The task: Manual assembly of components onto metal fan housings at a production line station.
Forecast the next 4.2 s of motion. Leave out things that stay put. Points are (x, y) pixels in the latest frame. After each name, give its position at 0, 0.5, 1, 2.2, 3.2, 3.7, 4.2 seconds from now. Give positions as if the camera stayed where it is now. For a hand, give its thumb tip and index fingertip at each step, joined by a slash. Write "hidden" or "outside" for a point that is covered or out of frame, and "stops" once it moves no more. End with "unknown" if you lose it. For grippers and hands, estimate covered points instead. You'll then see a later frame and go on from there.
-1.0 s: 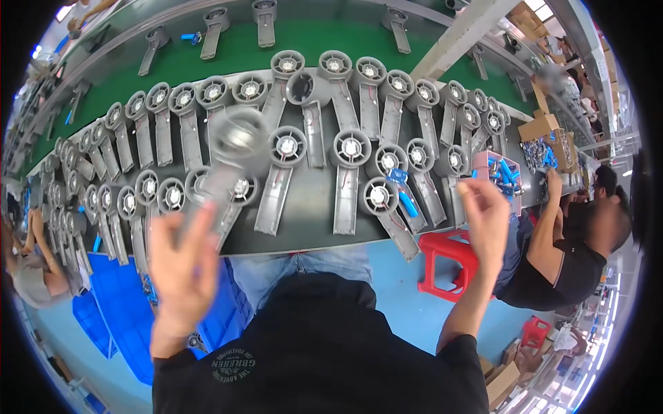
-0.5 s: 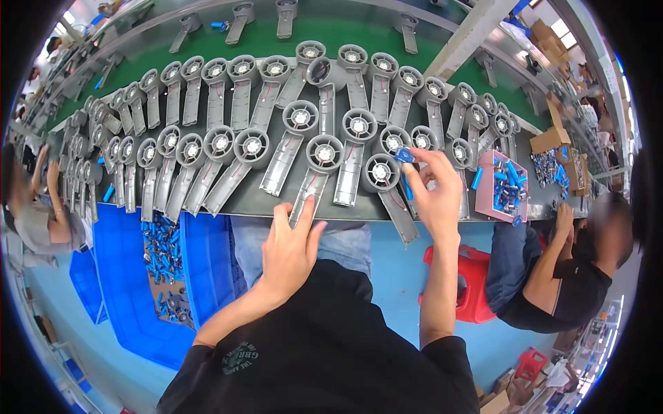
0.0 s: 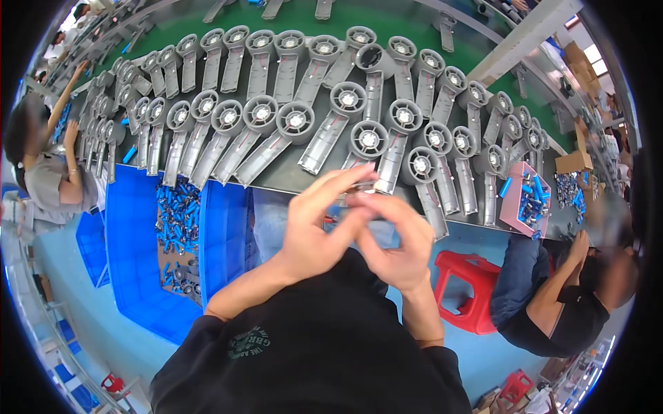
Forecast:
gray fan housing: (362, 155) (362, 155) (354, 161) (354, 170) (352, 174) (348, 167) (349, 41)
blue battery with circuit board: (357, 194) (335, 183) (318, 174) (346, 171) (340, 179) (331, 188) (319, 28)
left hand: (359, 208)/(367, 170) (338, 187)/(338, 177) (332, 170)/(332, 166) (335, 178)/(347, 156) (331, 185)/(347, 162) (332, 178)/(344, 158) (320, 25)/(331, 34)
right hand: (364, 217)/(368, 194) (365, 181)/(364, 167) (343, 176)/(345, 164) (355, 175)/(352, 170) (350, 177)/(356, 171) (358, 194)/(367, 193) (371, 80)/(379, 101)

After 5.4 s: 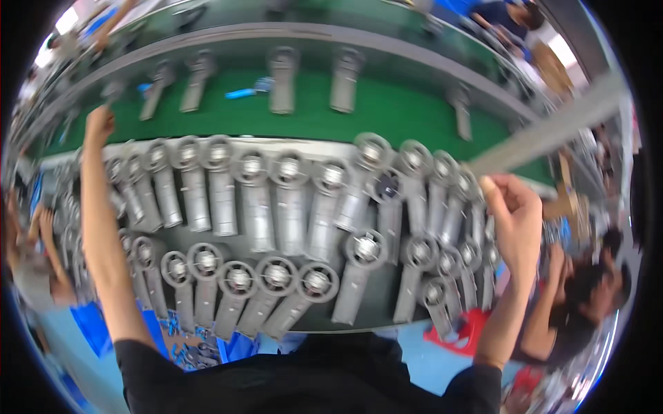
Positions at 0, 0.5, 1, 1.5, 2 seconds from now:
gray fan housing: (110, 95) (316, 275) (360, 282) (382, 297) (382, 297)
blue battery with circuit board: hidden hidden hidden (442, 335) (314, 323)
left hand: (116, 97)/(116, 106) (253, 322)/(253, 309) (339, 327)/(339, 318) (391, 351)/(404, 332) (364, 321)/(382, 308)
right hand: (486, 187)/(485, 192) (513, 273)/(515, 273) (518, 259)/(526, 255) (467, 325)/(479, 314) (406, 315)/(409, 305)

